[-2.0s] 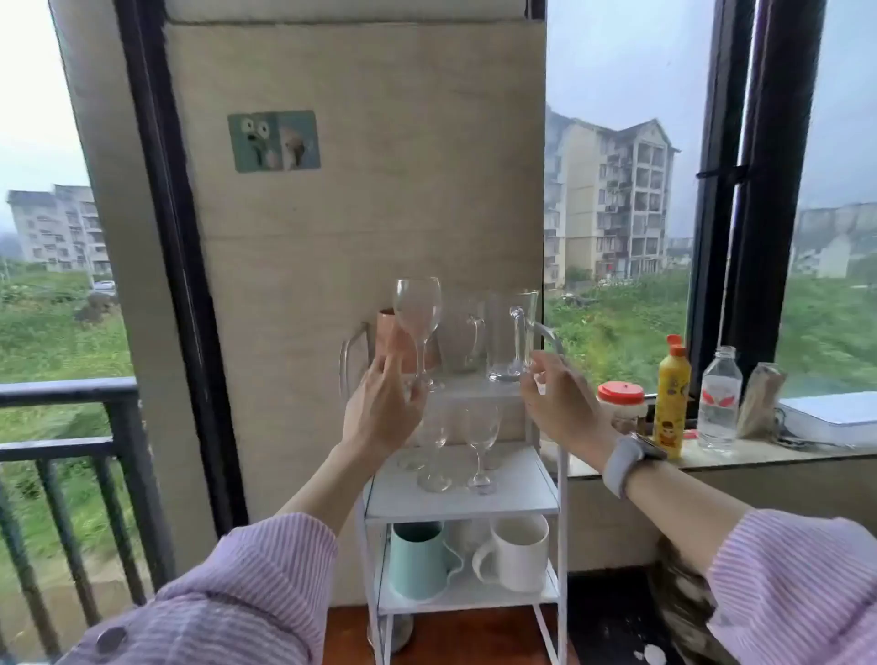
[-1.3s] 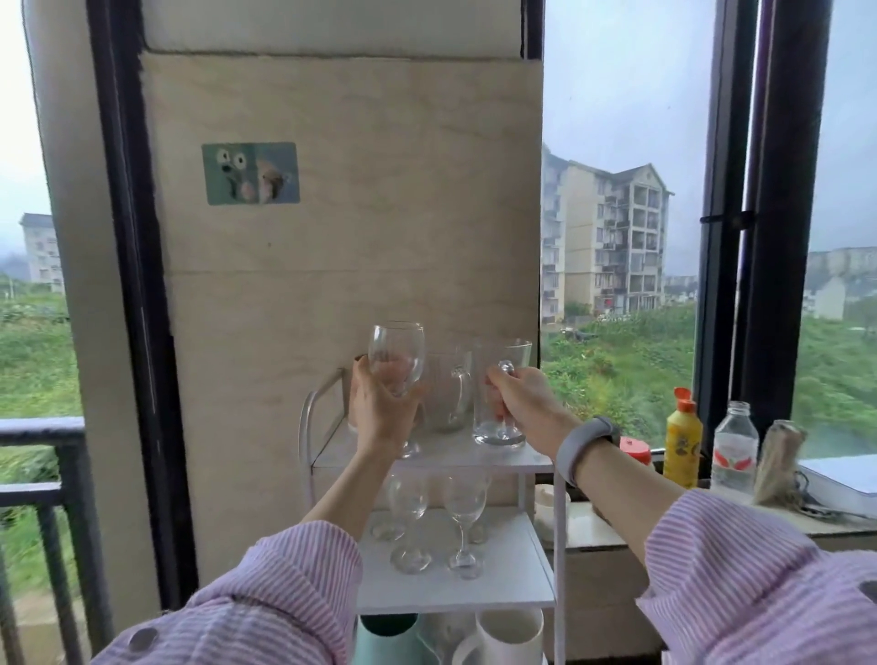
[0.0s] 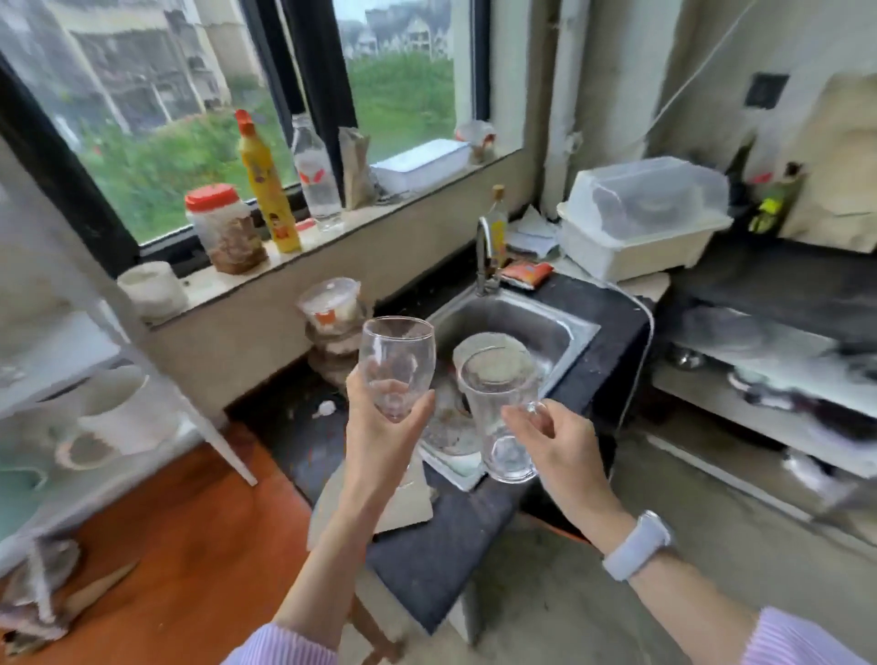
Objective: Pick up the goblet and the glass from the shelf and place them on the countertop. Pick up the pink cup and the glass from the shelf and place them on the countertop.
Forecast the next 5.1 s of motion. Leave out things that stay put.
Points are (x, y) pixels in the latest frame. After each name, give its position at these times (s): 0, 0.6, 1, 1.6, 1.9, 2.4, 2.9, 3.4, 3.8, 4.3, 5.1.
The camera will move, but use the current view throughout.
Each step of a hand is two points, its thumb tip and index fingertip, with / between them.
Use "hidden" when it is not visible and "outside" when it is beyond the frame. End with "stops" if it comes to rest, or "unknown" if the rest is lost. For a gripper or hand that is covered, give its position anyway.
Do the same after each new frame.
large clear goblet: (397, 373) (866, 334) outside outside outside outside stops
smooth glass mug: (502, 411) outside outside outside outside outside outside outside stops
left hand: (430, 390)/(383, 353) outside/(862, 319) outside outside outside outside outside outside (847, 196)/(822, 185) (786, 369)/(744, 365) outside
right hand: (503, 405)/(541, 442) outside outside outside outside outside outside outside outside/(870, 183) (793, 322)/(763, 325) (218, 353)/(190, 368)

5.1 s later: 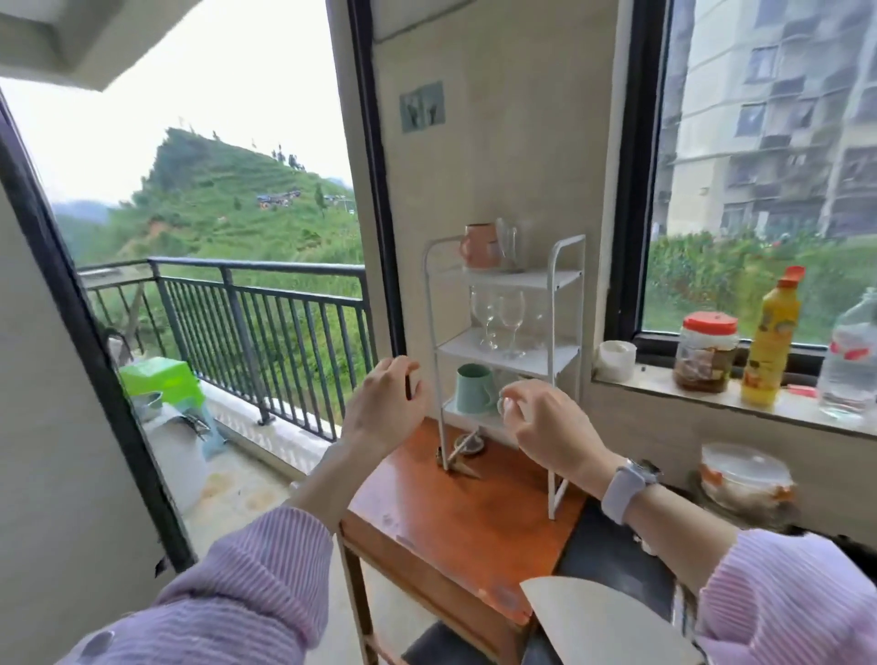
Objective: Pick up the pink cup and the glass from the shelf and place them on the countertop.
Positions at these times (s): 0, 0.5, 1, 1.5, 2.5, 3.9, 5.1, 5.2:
pink cup: (480, 245) (480, 245) (478, 245) (471, 247) (664, 544) hidden hidden hidden
ribbed glass mug: (510, 245) (510, 245) (504, 240) (496, 240) (726, 638) hidden hidden hidden
left hand: (421, 372)/(416, 361) (447, 258)/(447, 255) (471, 237)/(475, 248) (470, 244)/(466, 249) (653, 555)/(631, 560) unknown
right hand: (508, 393)/(502, 392) (498, 257)/(505, 247) (501, 233)/(496, 239) (496, 232)/(505, 244) outside unknown

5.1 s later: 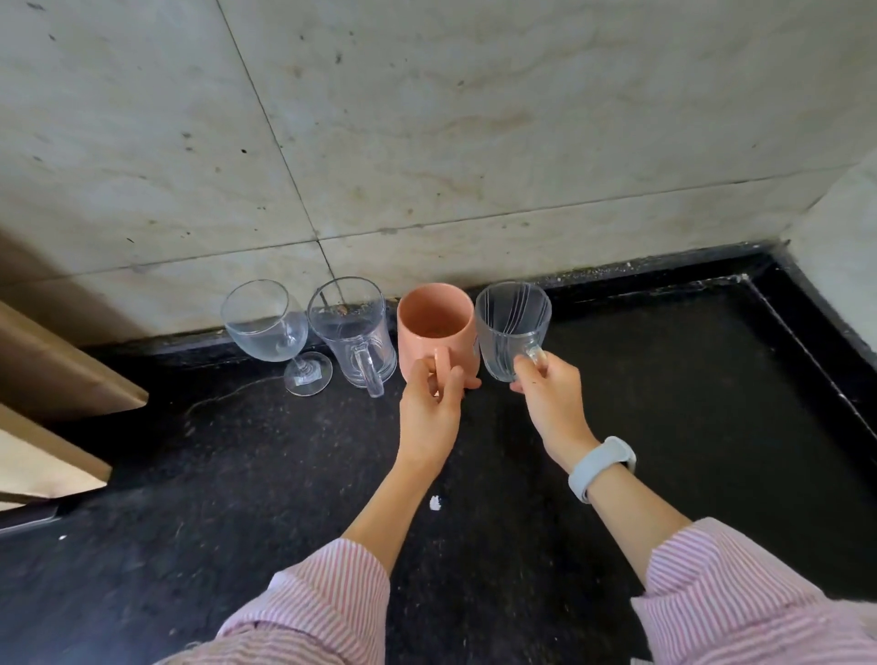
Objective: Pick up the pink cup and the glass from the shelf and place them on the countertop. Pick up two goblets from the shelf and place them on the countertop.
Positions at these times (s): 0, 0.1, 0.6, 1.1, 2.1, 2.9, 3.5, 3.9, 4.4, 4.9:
left hand: (456, 364)/(454, 370) (460, 376)/(457, 377) (460, 411)/(430, 381) outside unknown
right hand: (517, 358)/(519, 381) (515, 348)/(511, 370) (512, 404)/(536, 367) outside/(96, 659) unknown

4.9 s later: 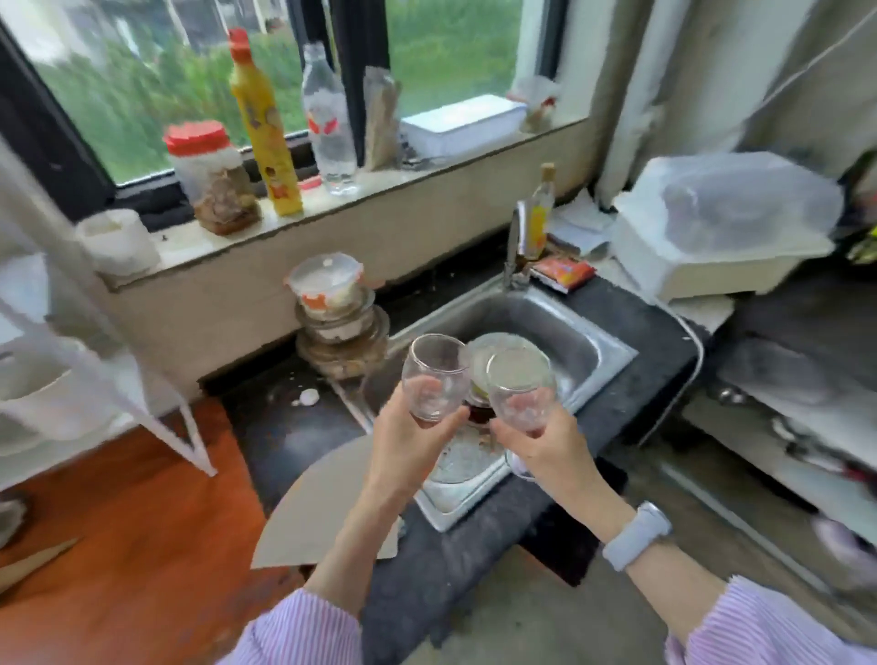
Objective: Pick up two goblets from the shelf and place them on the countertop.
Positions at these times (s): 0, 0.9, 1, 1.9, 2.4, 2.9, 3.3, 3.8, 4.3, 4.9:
small clear goblet: (434, 387) outside outside outside outside outside stops
small clear goblet: (521, 398) outside outside outside outside stops
left hand: (477, 409)/(457, 388) outside outside outside outside outside outside outside (843, 464)/(797, 451) outside
right hand: (496, 421)/(516, 406) outside outside outside outside outside outside outside (859, 418)/(811, 400) (387, 541)/(325, 527)

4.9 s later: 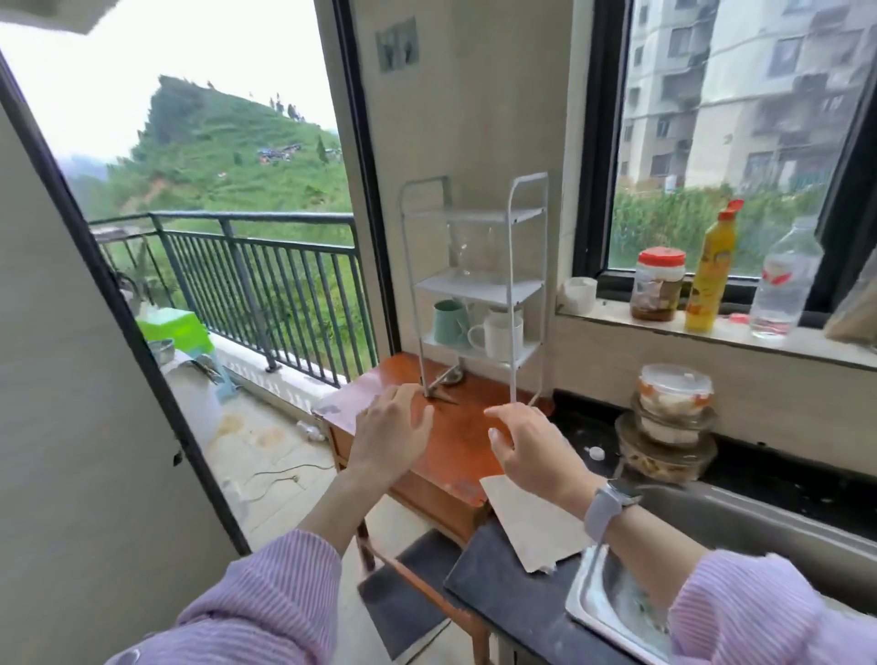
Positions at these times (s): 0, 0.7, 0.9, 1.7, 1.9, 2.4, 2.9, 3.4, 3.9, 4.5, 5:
small clear goblet: (458, 252) (458, 252) (458, 252) (460, 250) (457, 254) (455, 309) (761, 579) hidden hidden hidden hidden
small clear goblet: (493, 258) (493, 258) (493, 258) (501, 254) (487, 255) (500, 319) outside hidden hidden hidden hidden
left hand: (428, 406)/(423, 390) (427, 284)/(426, 276) (440, 275)/(435, 263) (469, 263)/(463, 255) (465, 263)/(464, 262) (472, 322)/(465, 315) (775, 636)/(764, 612) unknown
right hand: (491, 428)/(485, 407) (452, 290)/(458, 280) (460, 280)/(472, 268) (490, 267)/(497, 263) (479, 264)/(480, 262) (485, 328)/(491, 323) outside unknown

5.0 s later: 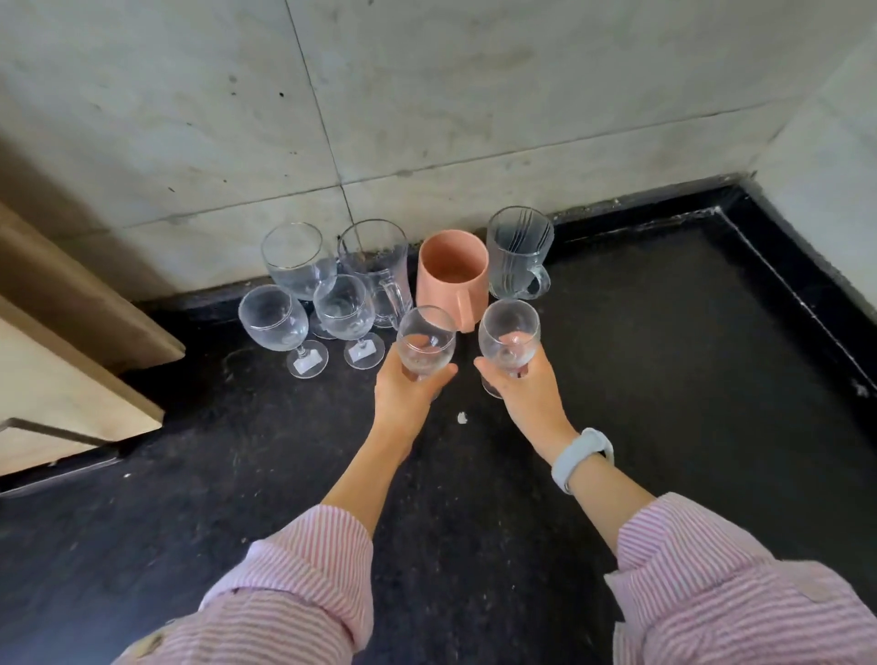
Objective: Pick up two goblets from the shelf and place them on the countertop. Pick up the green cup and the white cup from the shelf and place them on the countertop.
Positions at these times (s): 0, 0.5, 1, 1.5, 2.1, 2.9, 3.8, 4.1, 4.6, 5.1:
small clear goblet: (426, 347) (424, 325) (425, 327) hidden hidden hidden hidden hidden hidden hidden
small clear goblet: (508, 340) (517, 313) (514, 316) hidden hidden hidden hidden hidden hidden hidden
left hand: (452, 367)/(434, 341) (447, 342)/(424, 330) (374, 427)/(350, 389) outside unknown
right hand: (472, 359)/(495, 333) (485, 329)/(511, 307) (451, 420)/(459, 388) outside unknown

